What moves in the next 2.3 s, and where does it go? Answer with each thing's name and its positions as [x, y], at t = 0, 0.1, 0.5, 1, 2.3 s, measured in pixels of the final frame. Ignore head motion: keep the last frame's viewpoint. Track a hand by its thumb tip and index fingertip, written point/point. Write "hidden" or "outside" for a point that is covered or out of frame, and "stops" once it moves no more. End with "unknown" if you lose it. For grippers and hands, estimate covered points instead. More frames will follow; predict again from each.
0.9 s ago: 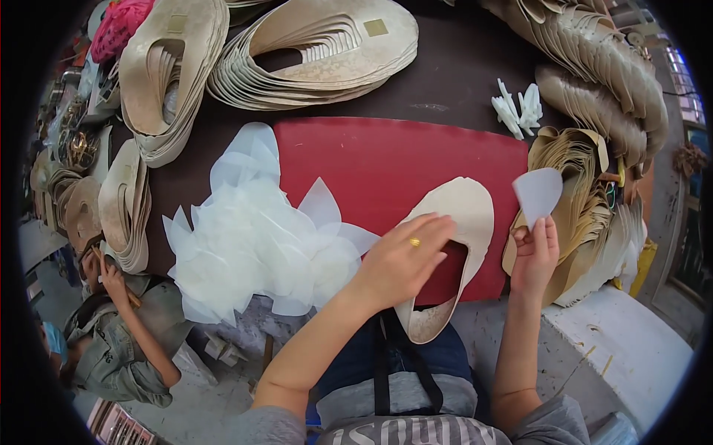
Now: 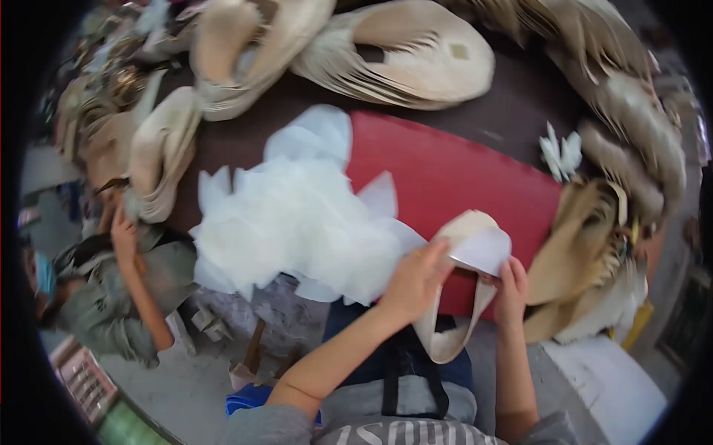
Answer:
beige shoe upper: [460, 278] [465, 273] [482, 268] [488, 263] [393, 409]
white semicircular toe stiffener: [482, 250] [480, 244] [489, 237] [494, 231] [397, 382]
left hand: [452, 270]/[449, 246] [456, 255]/[451, 240] [464, 240]/[456, 242] [470, 230]/[461, 237] [353, 403]/[360, 394]
right hand: [507, 266]/[501, 258] [503, 261]/[497, 253] [511, 251]/[511, 248] [514, 244]/[513, 244] [452, 370]/[441, 361]

